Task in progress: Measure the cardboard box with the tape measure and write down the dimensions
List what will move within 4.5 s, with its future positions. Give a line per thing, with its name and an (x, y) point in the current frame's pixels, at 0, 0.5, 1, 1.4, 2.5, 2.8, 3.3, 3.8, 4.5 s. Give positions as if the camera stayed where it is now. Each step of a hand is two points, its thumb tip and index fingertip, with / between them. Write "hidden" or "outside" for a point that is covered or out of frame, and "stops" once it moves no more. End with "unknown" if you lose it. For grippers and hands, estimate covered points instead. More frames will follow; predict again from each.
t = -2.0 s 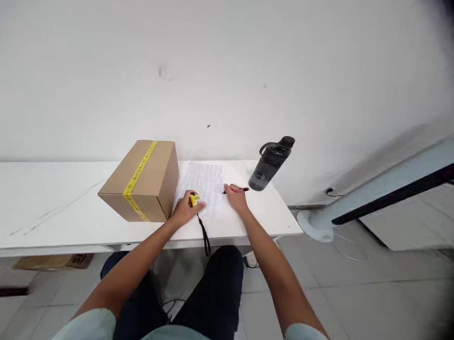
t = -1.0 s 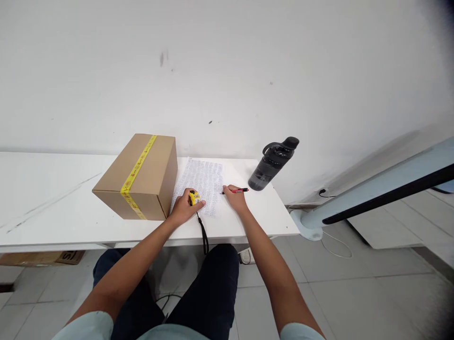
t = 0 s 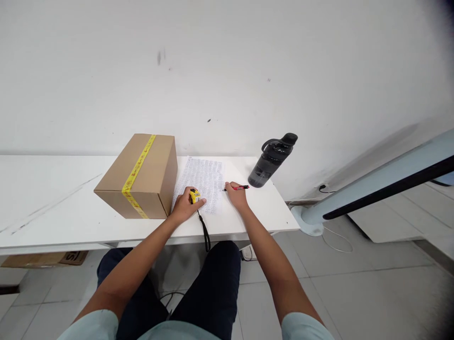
yellow tape measure: (194, 196) (194, 196) (195, 197) (195, 197) (165, 276) (204, 194) (175, 182) (175, 176) (169, 276)
red and black pen: (237, 188) (237, 187) (237, 188) (238, 189) (209, 193) stops
left hand: (205, 200)/(197, 193) (205, 200)/(197, 193) (204, 201)/(197, 193) (204, 202)/(198, 191) (128, 294)/(144, 286) (58, 197)/(61, 191) (91, 199)/(100, 187) (101, 197)/(101, 184) (159, 311)/(156, 292)
right hand: (226, 182)/(229, 192) (226, 183)/(229, 192) (227, 183)/(230, 192) (229, 180)/(228, 188) (161, 284)/(171, 263) (200, 200)/(220, 179) (166, 187)/(183, 166) (166, 184)/(181, 164) (170, 281)/(167, 268)

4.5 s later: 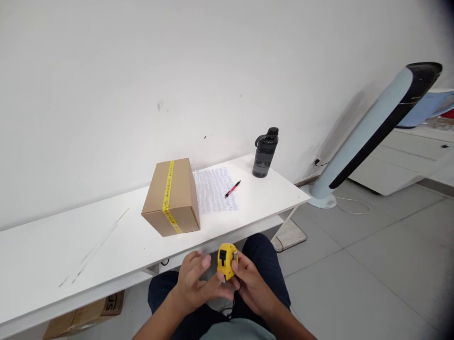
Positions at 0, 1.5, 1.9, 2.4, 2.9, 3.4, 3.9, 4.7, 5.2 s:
yellow tape measure: (227, 260) hidden (208, 263) (250, 188) (239, 190) (236, 191) (236, 190) (240, 193) (231, 195)

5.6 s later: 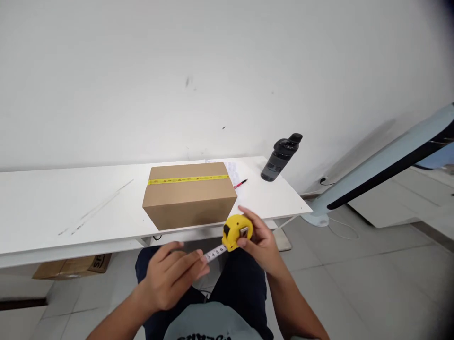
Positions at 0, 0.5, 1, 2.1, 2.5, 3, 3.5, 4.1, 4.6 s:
cardboard box with yellow tape: (189, 195) (189, 195) (182, 197) (178, 201) stops
yellow tape measure: (238, 231) (229, 265) (221, 252) (195, 266) (231, 224) (223, 201) (219, 195) (225, 250) (225, 242)
left hand: (188, 255)/(193, 253) (218, 289)/(205, 264) (147, 207)/(137, 201) (187, 289)/(184, 270) (100, 257)/(102, 239) (143, 241)/(148, 223) (152, 233)/(148, 217) (215, 263)/(219, 262) (224, 253)/(217, 228)
right hand: (242, 231)/(247, 202) (232, 266)/(229, 241) (222, 255)/(214, 235) (198, 277)/(201, 247) (234, 230)/(250, 208) (226, 204)/(234, 188) (220, 201)/(228, 183) (227, 258)/(222, 237) (241, 240)/(222, 242)

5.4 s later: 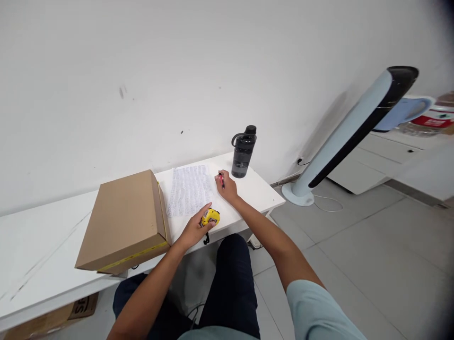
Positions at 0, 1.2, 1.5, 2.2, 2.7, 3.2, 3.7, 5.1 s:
yellow tape measure: (210, 218) (212, 216) (212, 217) (213, 217) (212, 217) (212, 217) (212, 227) (150, 269)
red and black pen: (221, 179) (224, 183) (224, 183) (225, 184) (225, 184) (225, 185) (212, 192) (204, 192)
left hand: (215, 222)/(210, 203) (218, 222)/(212, 203) (218, 222)/(212, 204) (218, 222)/(212, 204) (218, 223)/(212, 204) (218, 223)/(212, 204) (218, 236)/(215, 218) (58, 324)/(44, 336)
right hand: (217, 178)/(215, 175) (215, 183)/(218, 189) (215, 184)/(219, 190) (216, 183)/(221, 189) (216, 184)/(221, 189) (216, 184)/(219, 190) (214, 186)/(210, 183) (148, 283)/(167, 243)

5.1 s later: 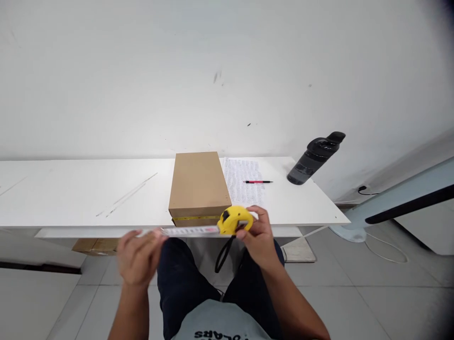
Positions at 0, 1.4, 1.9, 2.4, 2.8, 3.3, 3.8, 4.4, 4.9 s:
yellow tape measure: (236, 221) (250, 226) (263, 251) (273, 256) (264, 248) (229, 246) (281, 190) (253, 187) (253, 187)
left hand: (162, 234)/(162, 235) (220, 250)/(223, 250) (247, 232)/(238, 209) (210, 218)/(210, 204) (168, 227)/(169, 213) (207, 259)/(217, 255) (130, 223)/(130, 214) (164, 224)/(160, 210) (161, 221)/(159, 211)
right hand: (236, 230)/(245, 207) (258, 230)/(250, 220) (270, 253)/(264, 250) (282, 258)/(275, 257) (272, 252)/(261, 244) (232, 254)/(225, 233) (287, 194)/(293, 184) (259, 191)/(262, 179) (255, 193)/(261, 178)

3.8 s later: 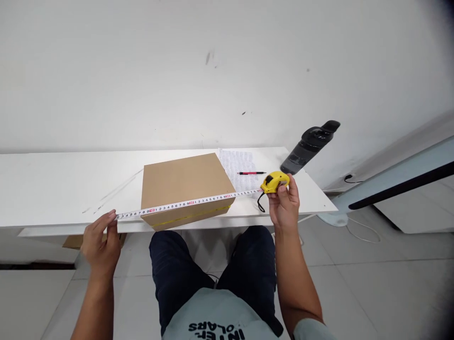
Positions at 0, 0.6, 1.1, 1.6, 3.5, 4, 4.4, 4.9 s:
yellow tape measure: (275, 182) (247, 179) (247, 180) (242, 235) (198, 254) (214, 255) (237, 228) (265, 190)
left hand: (117, 221)/(116, 212) (154, 220)/(148, 206) (150, 217)/(147, 207) (226, 264)/(219, 260) unknown
right hand: (280, 185)/(287, 175) (252, 184)/(255, 170) (249, 185)/(255, 170) (246, 241)/(246, 219) (209, 255)/(194, 229) (214, 273)/(208, 249) (239, 240)/(239, 219) (263, 193)/(268, 179)

